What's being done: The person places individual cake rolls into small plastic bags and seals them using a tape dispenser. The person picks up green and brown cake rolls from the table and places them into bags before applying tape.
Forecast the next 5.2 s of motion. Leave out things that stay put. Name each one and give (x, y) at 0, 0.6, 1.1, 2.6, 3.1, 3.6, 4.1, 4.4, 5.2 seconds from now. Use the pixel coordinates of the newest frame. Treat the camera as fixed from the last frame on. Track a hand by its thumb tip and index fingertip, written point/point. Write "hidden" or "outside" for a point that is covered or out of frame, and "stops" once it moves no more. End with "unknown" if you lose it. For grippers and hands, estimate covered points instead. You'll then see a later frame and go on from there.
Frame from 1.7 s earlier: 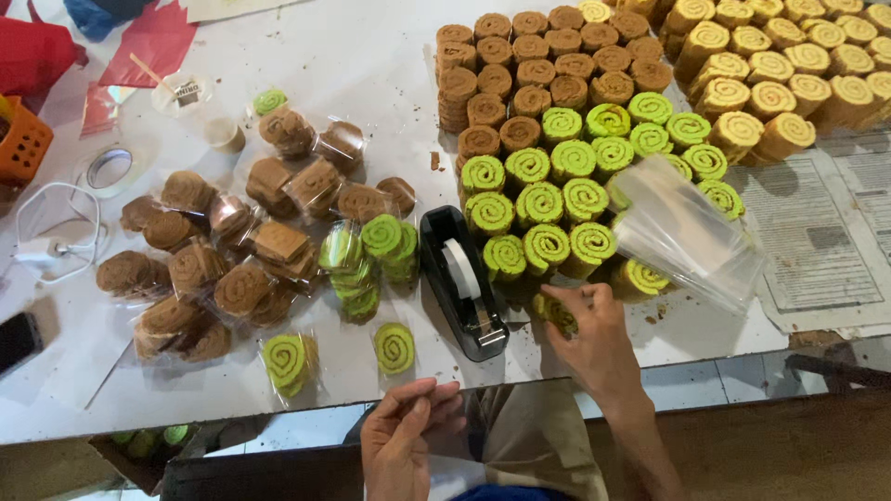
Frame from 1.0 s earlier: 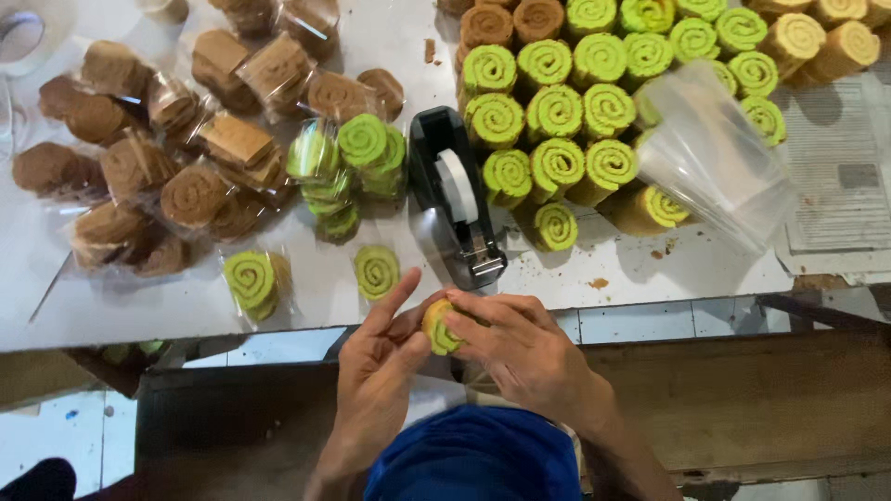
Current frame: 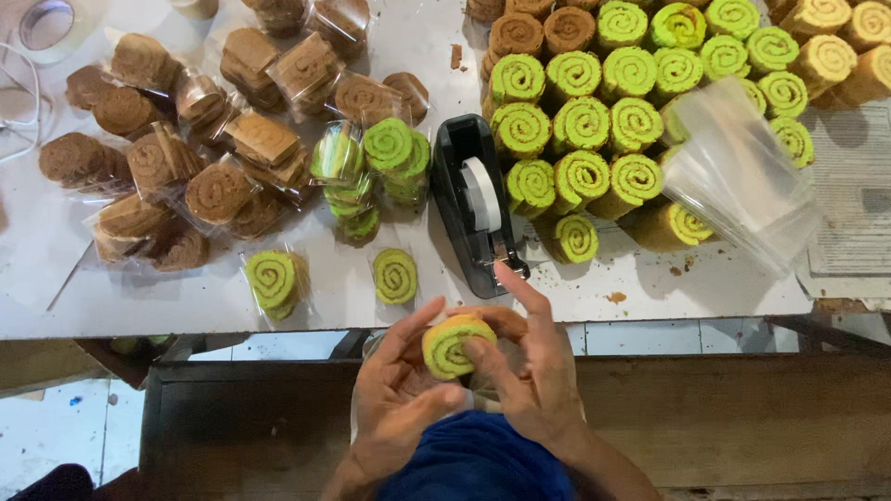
green cake roll slice: (457, 347) (468, 352) (467, 347) (450, 333) (378, 293) (393, 276) stops
small clear plastic bag: (461, 351) (471, 356) (473, 351) (453, 328) (380, 293) (393, 279) stops
small clear plastic bag: hidden hidden hidden hidden hidden hidden hidden (789, 197) (482, 351)
left hand: (466, 393)/(441, 302) (468, 376)/(441, 292) (445, 356)/(430, 285) (429, 341)/(420, 299) (366, 322)/(329, 279) (384, 332)/(393, 280) (414, 345)/(442, 316) (453, 367)/(463, 326) (471, 351)/(459, 311)
right hand: (474, 344)/(501, 269) (522, 448)/(517, 408) (538, 389)/(480, 363) (465, 354)/(472, 354) (548, 416)/(584, 358) (700, 223)/(714, 193) (715, 184)/(711, 169) (786, 230)/(771, 222) (573, 253)/(598, 225)

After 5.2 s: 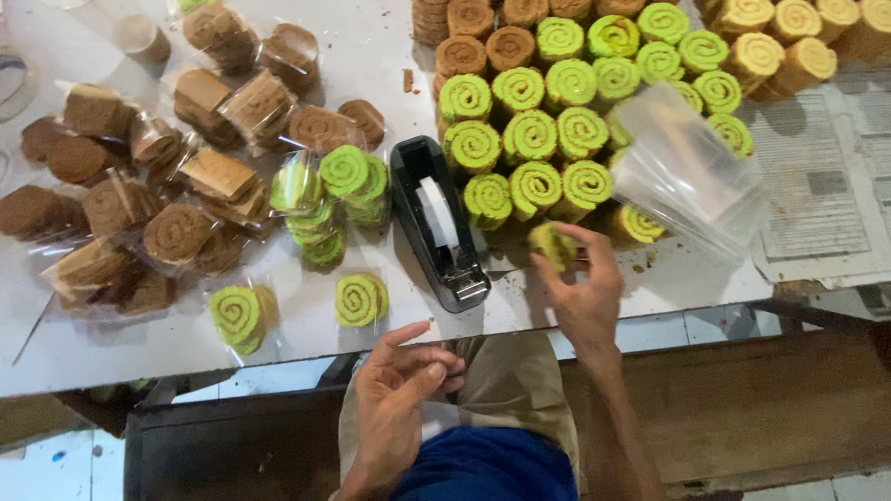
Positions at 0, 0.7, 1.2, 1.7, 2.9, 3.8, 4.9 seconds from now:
green cake roll slice: (553, 246) (542, 256) (458, 358) (462, 373) (458, 373) (422, 356) (363, 297)
small clear plastic bag: (452, 365) (470, 371) (461, 366) (469, 377) (460, 375) (427, 352) (363, 300)
left hand: (441, 366)/(428, 327) (428, 353)/(444, 338) (438, 365)/(449, 325) (456, 385)/(461, 335) (447, 377)/(438, 318) (415, 369)/(392, 327) (359, 372)/(320, 323)
right hand: (536, 259)/(556, 230) (538, 274)/(563, 246) (462, 379)/(449, 352) (467, 432)/(464, 412) (536, 401)/(492, 377) (481, 382)/(479, 384) (649, 255)/(649, 228)

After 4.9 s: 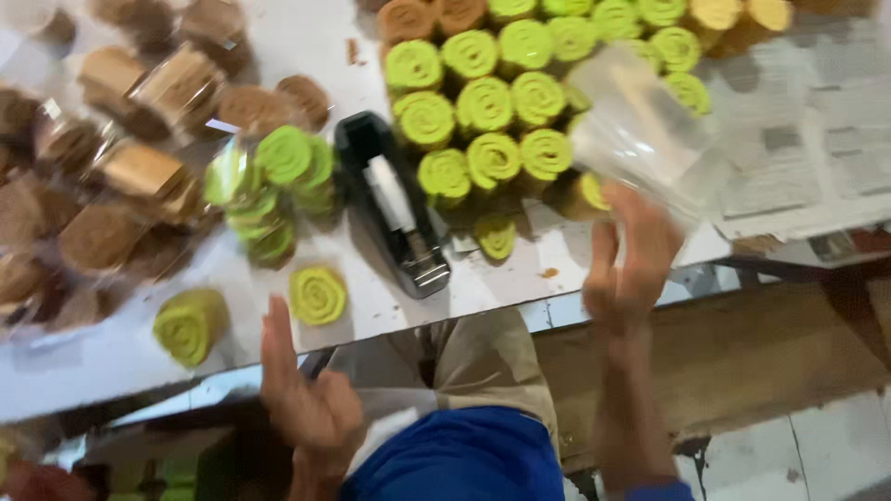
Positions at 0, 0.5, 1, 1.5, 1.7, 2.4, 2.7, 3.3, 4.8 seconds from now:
green cake roll slice: (496, 235) (496, 235) (496, 235) (496, 235) (497, 238) (444, 344) (426, 348) (442, 362) (408, 357)
small clear plastic bag: hidden hidden (639, 133) (431, 358) (451, 356) (445, 353) (438, 351) (447, 364) (419, 354)
left hand: (319, 371)/(269, 324) (392, 370)/(413, 349) (427, 377)/(450, 359) (390, 358)/(392, 322) (429, 360)/(440, 351) (411, 348)/(433, 323) (419, 359)/(414, 312) (456, 393)/(444, 333) (394, 365)/(375, 315)
right hand: (609, 221)/(606, 194) (626, 143)/(634, 141) (662, 118)/(663, 115) (484, 279)/(496, 257) (482, 249)/(491, 229) (458, 366)/(444, 325) (500, 327)/(485, 326) (439, 363)/(463, 283) (432, 265)/(430, 266)

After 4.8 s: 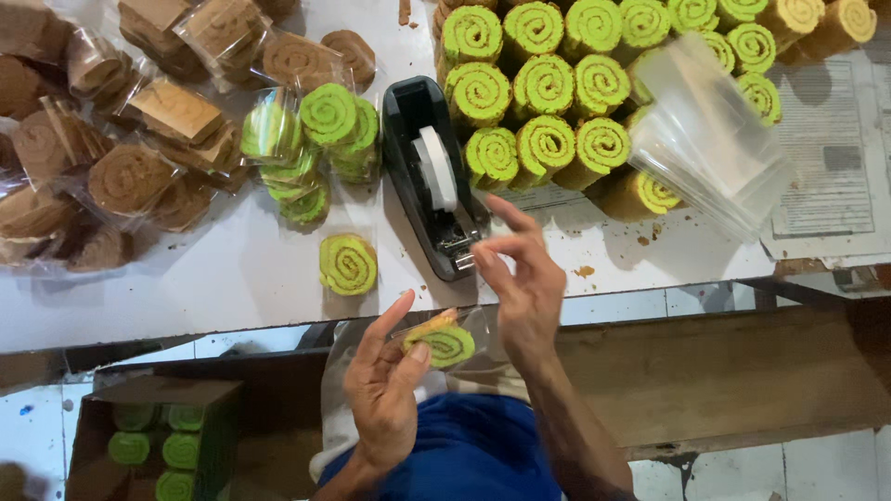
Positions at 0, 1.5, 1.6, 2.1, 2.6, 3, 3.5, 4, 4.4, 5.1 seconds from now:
green cake roll slice: (440, 342) (354, 257) (331, 257) hidden hidden hidden hidden hidden hidden hidden
stack of green cake roll slices: (645, 193) (645, 193) (645, 193) (645, 193) (645, 193) (645, 193) (645, 193) (604, 196) (521, 230) (528, 230)
green cake roll slice: hidden hidden hidden hidden hidden hidden hidden (614, 191) (525, 226) (531, 228)
pile of clear plastic bags: (709, 136) (709, 136) (709, 136) (709, 136) (709, 136) (709, 136) (709, 136) (709, 136) (709, 136) (697, 119)
small clear plastic bag: (450, 341) (354, 258) (330, 259) hidden hidden hidden hidden hidden hidden hidden
small clear plastic bag: hidden hidden hidden hidden (703, 123) (442, 357) (456, 345) (462, 350) (458, 347) (464, 354)
left hand: (423, 349)/(408, 295) (382, 291)/(392, 247) (367, 293)/(372, 242) (317, 228)/(373, 225) (259, 261)/(261, 250) (216, 271)/(210, 252) (442, 359)/(452, 354) (446, 360)/(449, 337) (446, 357)/(446, 346) (444, 361)/(446, 351)
right hand: (477, 252)/(473, 252) (473, 341)/(486, 321) (499, 329)/(511, 311) (577, 271)/(589, 264) (682, 137)/(687, 125) (485, 355)/(501, 349) (590, 228)/(681, 182) (587, 247)/(612, 181) (519, 267)/(547, 216) (742, 187)/(727, 149)

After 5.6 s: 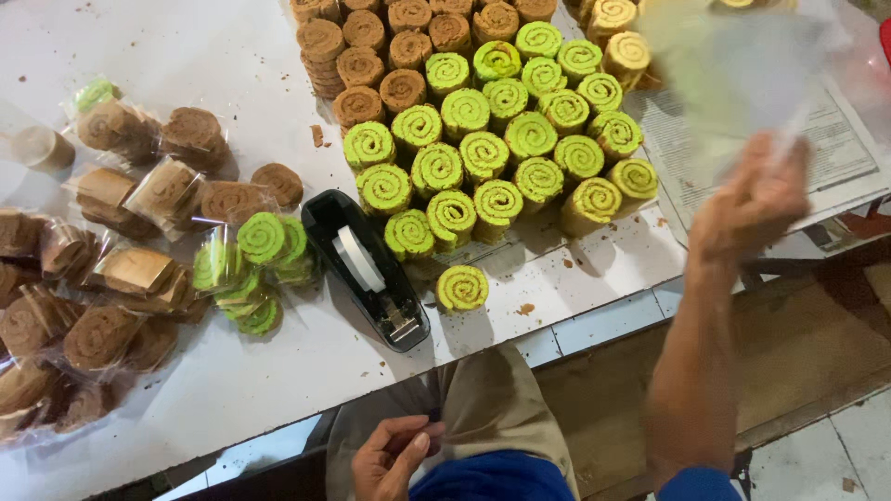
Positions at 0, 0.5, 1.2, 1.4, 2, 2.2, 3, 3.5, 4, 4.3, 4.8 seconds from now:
stack of green cake roll slices: (592, 205) (592, 205) (564, 224) (529, 265) (517, 268) stops
green cake roll slice: (597, 198) (597, 198) (568, 214) (534, 255) (510, 259) (408, 404) (392, 422) (400, 427) (427, 425) (424, 430) (404, 430)
pile of clear plastic bags: (731, 90) (687, 150) stops
small clear plastic bag: (443, 420) (448, 416) (447, 424) (441, 422) (405, 410) (402, 419) (396, 423) (402, 429) (441, 420) (434, 426) (412, 425)
left hand: (424, 434)/(426, 421) (432, 432)/(434, 420) (432, 437)/(442, 423) (416, 427)/(425, 405) (387, 415)/(381, 398) (361, 415)/(391, 381) (374, 465)/(395, 399) (419, 446)/(390, 372) (407, 432)/(396, 375) (405, 434)/(397, 382) (387, 438)/(378, 387)
right hand: (767, 133)/(759, 135) (668, 229)/(694, 191) (537, 253)/(567, 206) (524, 303)/(531, 235) (498, 295)/(497, 266) (441, 417)/(396, 420) (410, 420)/(415, 380) (442, 495)/(425, 482) (573, 312)/(589, 313) (460, 354)/(454, 322) (421, 338)/(424, 343)

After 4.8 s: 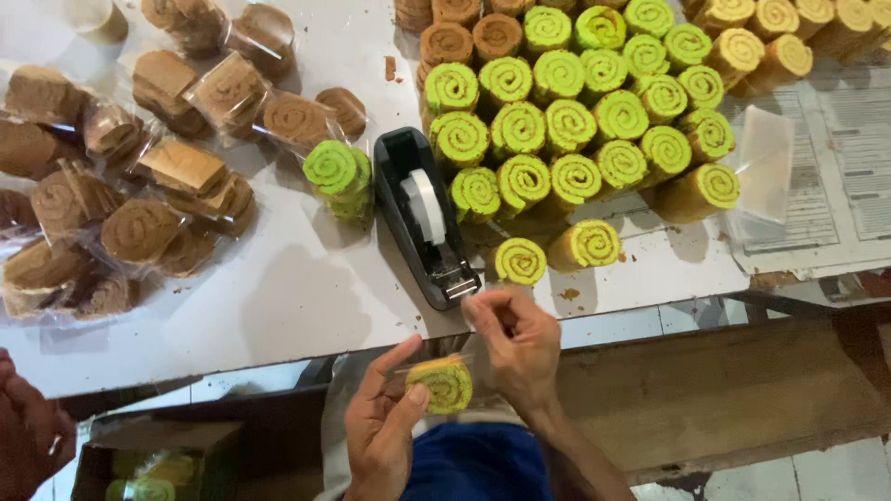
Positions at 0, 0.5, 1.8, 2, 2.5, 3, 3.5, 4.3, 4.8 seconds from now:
green cake roll slice: (440, 384) (429, 356) (328, 299) stops
green cake roll slice: (521, 260) (521, 260) (521, 260) (521, 260) (521, 260) (519, 261) (523, 274) (460, 369) (464, 380)
small clear plastic bag: (448, 381) (434, 353) (330, 304) stops
small clear plastic bag: hidden hidden (464, 370) (455, 378) (459, 380) (446, 369) (451, 375) (462, 378) (467, 384)
left hand: (423, 388)/(417, 337) (428, 372)/(406, 330) (451, 389)/(449, 337) (425, 367)/(424, 342) (429, 376)/(428, 367) (427, 370)/(427, 360) (427, 364)/(437, 349) (447, 382)/(439, 327) (466, 400)/(436, 322)
right hand: (470, 298)/(469, 303) (444, 367)/(468, 383) (485, 403)/(468, 375) (509, 346)/(502, 331) (589, 209)/(578, 184) (539, 290)/(504, 269) (517, 292)/(504, 260) (477, 423)/(462, 410) (485, 383)/(482, 318)

